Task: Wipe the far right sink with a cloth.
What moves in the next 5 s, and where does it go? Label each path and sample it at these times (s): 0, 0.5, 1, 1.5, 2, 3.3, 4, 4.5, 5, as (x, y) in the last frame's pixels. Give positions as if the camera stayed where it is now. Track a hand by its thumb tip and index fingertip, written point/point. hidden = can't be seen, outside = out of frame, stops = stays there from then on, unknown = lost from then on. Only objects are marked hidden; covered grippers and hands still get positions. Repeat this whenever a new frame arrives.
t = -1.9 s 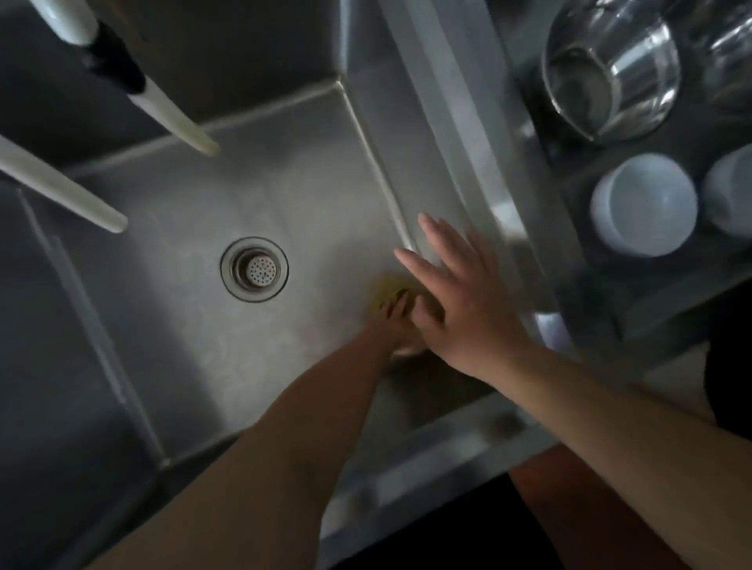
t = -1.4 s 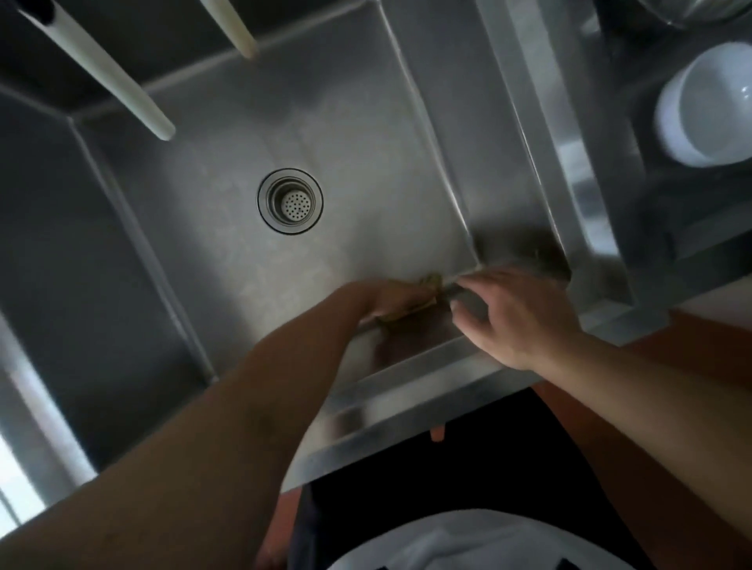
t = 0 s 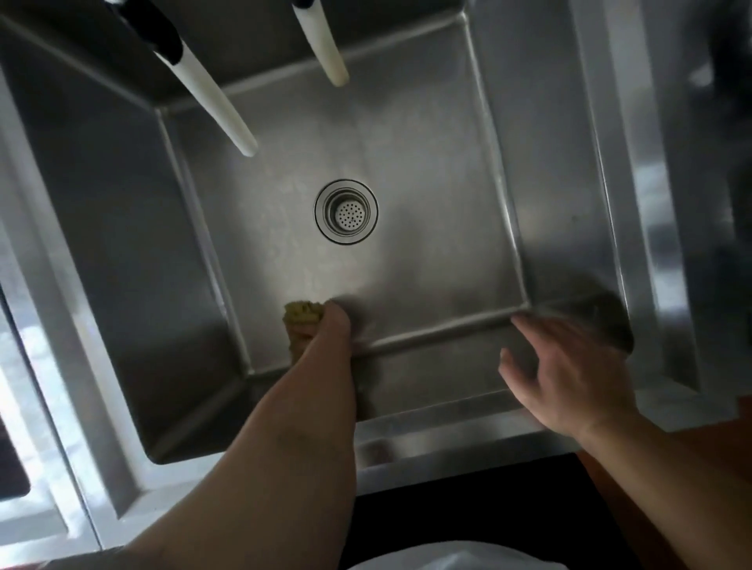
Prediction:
mustard yellow cloth: (303, 326) (356, 235) (454, 243) (396, 248) (352, 306) (433, 208) (427, 95) (396, 250) (372, 67)
left hand: (331, 300)/(305, 319) (386, 249)/(362, 214) (447, 271)/(469, 241) (385, 284)/(416, 263) (358, 327)/(375, 307) (356, 225)/(355, 220) (304, 276)/(271, 257) stops
right hand: (505, 354)/(519, 330) (506, 352)/(519, 331) (508, 353)/(520, 333) (507, 354)/(522, 339) (505, 351)/(523, 335) (435, 207)/(427, 196) (407, 144)/(414, 94) (403, 272)/(394, 246) (383, 89)/(382, 80)

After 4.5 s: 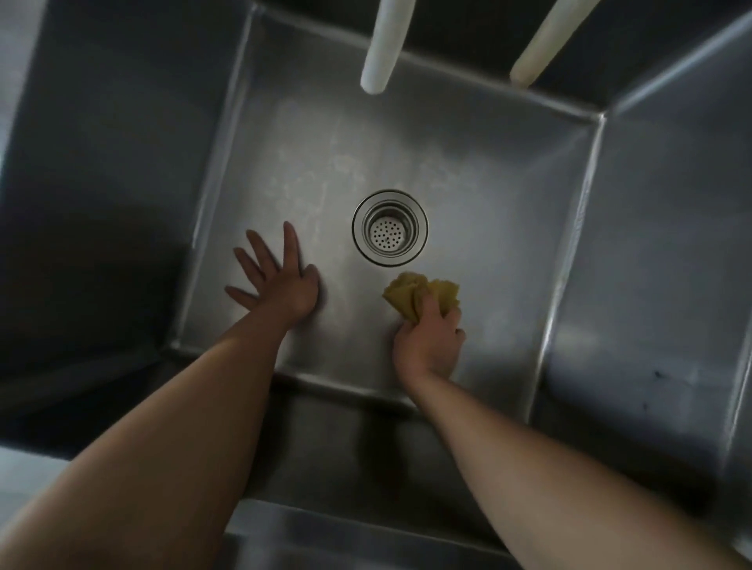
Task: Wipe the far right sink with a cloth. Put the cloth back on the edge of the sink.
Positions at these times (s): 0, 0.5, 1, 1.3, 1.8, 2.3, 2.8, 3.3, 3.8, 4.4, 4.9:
mustard yellow cloth: (422, 296) (500, 106) (418, 228) (406, 308) hidden hidden hidden hidden hidden hidden hidden
left hand: (310, 267)/(287, 225) (310, 264)/(286, 223) (311, 264)/(287, 224) (302, 277)/(280, 242) unknown
right hand: (417, 323)/(420, 291) (498, 133)/(499, 125) (414, 257)/(397, 245) (414, 314)/(398, 292) unknown

